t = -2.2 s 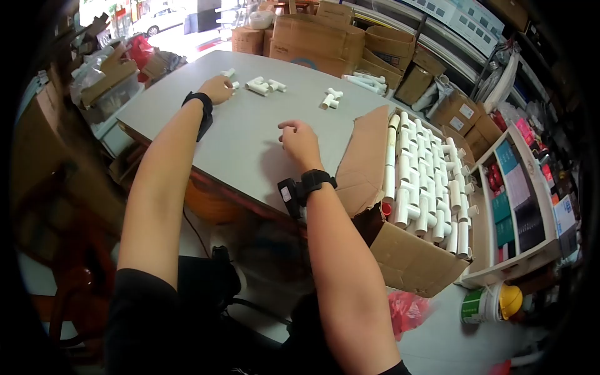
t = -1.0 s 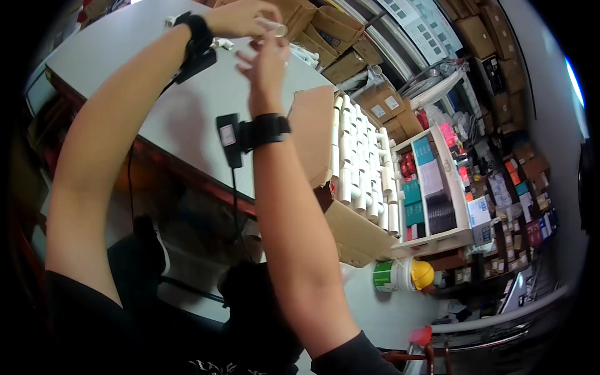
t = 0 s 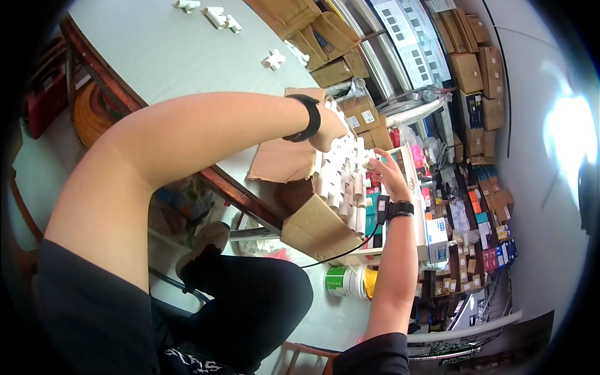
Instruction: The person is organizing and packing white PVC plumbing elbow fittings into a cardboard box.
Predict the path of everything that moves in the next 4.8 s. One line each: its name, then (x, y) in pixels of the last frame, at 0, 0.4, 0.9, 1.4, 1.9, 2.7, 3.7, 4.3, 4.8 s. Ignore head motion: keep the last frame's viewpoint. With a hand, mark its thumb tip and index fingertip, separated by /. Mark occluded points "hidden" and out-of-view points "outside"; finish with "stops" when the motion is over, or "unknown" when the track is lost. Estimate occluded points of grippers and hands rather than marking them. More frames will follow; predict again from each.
white PVC tee fitting: (371, 159) (361, 161) (360, 161) (360, 162) (367, 154) (386, 178) (366, 218) (359, 212) (357, 212)
left hand: (325, 148)/(335, 137) (318, 152)/(328, 139) (317, 153)/(318, 141) (317, 154)/(318, 141) (319, 153)/(322, 138) (322, 152)/(328, 142) (322, 153)/(329, 139) (325, 154)/(330, 141) (322, 152)/(325, 139)
right hand: (371, 160)/(374, 151) (360, 165)/(362, 156) (359, 164)/(360, 157) (357, 167)/(360, 159) (370, 154)/(373, 150) (391, 179)/(393, 172) (374, 223)/(370, 212) (369, 217)/(366, 206) (366, 218)/(365, 205)

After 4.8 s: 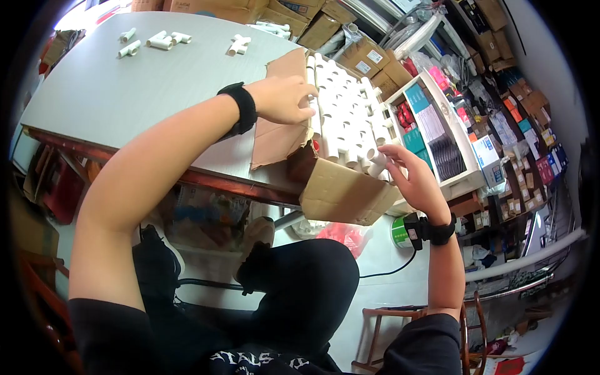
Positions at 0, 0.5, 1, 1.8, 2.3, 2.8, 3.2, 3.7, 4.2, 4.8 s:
white PVC tee fitting: (378, 161) (371, 166) (372, 168) (376, 170) (387, 173) (384, 164) (375, 167) (373, 164) (371, 160) (360, 166)
left hand: (310, 110)/(311, 95) (309, 113)/(307, 99) (309, 112)/(307, 99) (309, 111)/(310, 97) (361, 174)/(354, 165) (353, 153)/(348, 154) (353, 152)/(347, 153) (352, 153)/(350, 152) (350, 155)/(355, 150) (350, 157)/(353, 154)
right hand: (390, 165)/(383, 150) (383, 173)/(376, 157) (381, 176)/(375, 159) (382, 179)/(374, 160) (379, 178)/(377, 162) (391, 175)/(394, 158) (383, 181)/(378, 154) (383, 173)/(381, 157) (378, 169)/(381, 147) (366, 174)/(361, 156)

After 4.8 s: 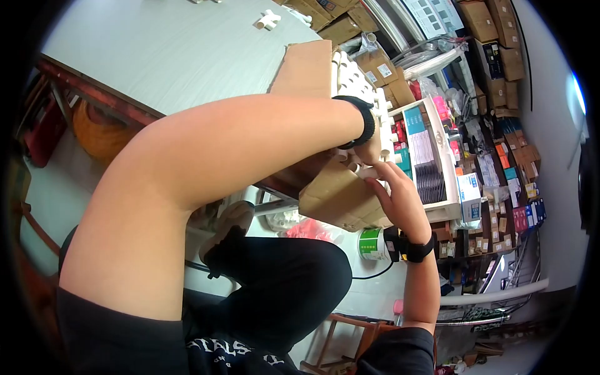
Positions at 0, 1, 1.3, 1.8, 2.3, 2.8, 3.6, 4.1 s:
white PVC tee fitting: (369, 173) (386, 180) (380, 184) (387, 180) (412, 173) (403, 188) (393, 181) (395, 187)
left hand: (359, 162)/(359, 160) (364, 156)/(372, 162) (364, 156)/(370, 163) (363, 160)/(372, 158) (375, 171)/(374, 162) (376, 174)/(384, 167) (370, 174)/(371, 161) (367, 172)/(375, 164)
right hand: (373, 182)/(373, 164) (386, 188)/(389, 177) (387, 193)/(388, 184) (400, 186)/(397, 178) (426, 178)/(419, 169) (411, 182)/(410, 177) (402, 191)/(400, 185) (401, 194)/(398, 183)

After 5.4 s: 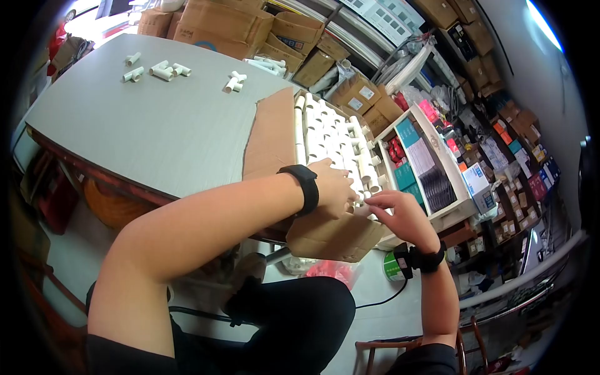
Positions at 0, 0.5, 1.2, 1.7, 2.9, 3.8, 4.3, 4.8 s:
white PVC tee fitting: (366, 209) (383, 191) (376, 200) (384, 200) (369, 211) (371, 214) (364, 209) (363, 213)
left hand: (343, 206)/(349, 198) (298, 205)/(320, 187) (280, 196)/(301, 185) (291, 198)/(307, 186) (299, 201)/(307, 188) (291, 201)/(297, 188) stops
right hand: (375, 209)/(369, 203) (399, 193)/(398, 182) (389, 207)/(393, 195) (397, 205)/(398, 197) (374, 216)/(374, 204) (372, 220)/(371, 207) (364, 211)/(361, 196) (369, 217)/(364, 211)

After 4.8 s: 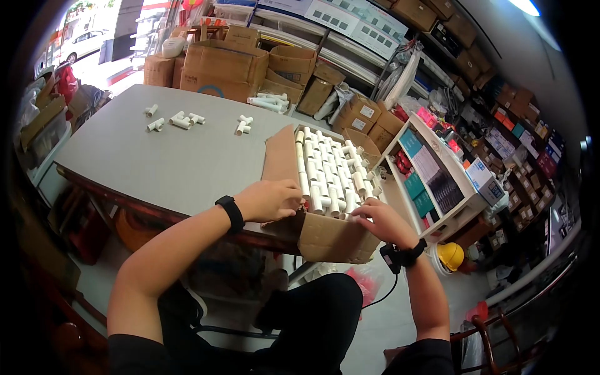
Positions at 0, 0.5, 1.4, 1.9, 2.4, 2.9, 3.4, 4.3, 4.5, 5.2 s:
white PVC tee fitting: (242, 128) (242, 128) (242, 128) (242, 128) (242, 128) (242, 128) (268, 143) (362, 203) (345, 206) (334, 209)
left hand: (293, 213)/(297, 202) (292, 214)/(297, 202) (289, 215)/(296, 203) (296, 211)/(298, 202) (230, 150)/(230, 149) (187, 169)/(186, 164) (200, 157)/(196, 157) (341, 191)/(340, 182) (332, 203)/(334, 195) (319, 210)/(320, 201)
right hand: (361, 221)/(356, 216) (359, 219)/(355, 210) (361, 213)/(359, 201) (324, 182)/(330, 191) (211, 128)/(222, 132) (236, 122)/(243, 117) (235, 138)/(238, 128) (365, 195)/(363, 197) (343, 204)/(347, 205) (341, 206)/(343, 201)

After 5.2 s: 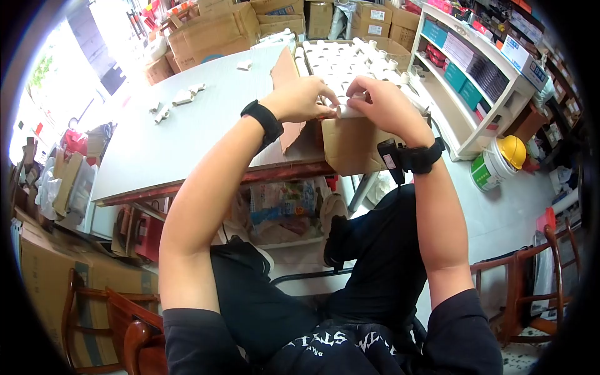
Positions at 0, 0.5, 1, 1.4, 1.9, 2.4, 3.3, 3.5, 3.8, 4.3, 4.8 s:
white PVC tee fitting: (350, 108) (358, 106) (354, 110) (350, 111) (351, 108) (374, 112) stops
left hand: (332, 114)/(333, 105) (329, 114)/(331, 106) (328, 114)/(334, 100) (330, 114)/(332, 99) (339, 111)/(341, 105) (362, 111)/(360, 99) (359, 114)/(359, 100) (357, 113)/(359, 99) (355, 113)/(358, 101) (353, 115)/(356, 104) (354, 114)/(351, 110)
right hand: (354, 101)/(356, 95) (363, 96)/(362, 91) (356, 104)/(356, 98) (352, 107)/(353, 100) (356, 107)/(348, 100) (397, 101)/(393, 94) (391, 108)/(394, 100) (391, 109)/(392, 101) (395, 114)/(392, 106) (397, 109)/(394, 105) (399, 105)/(392, 100)

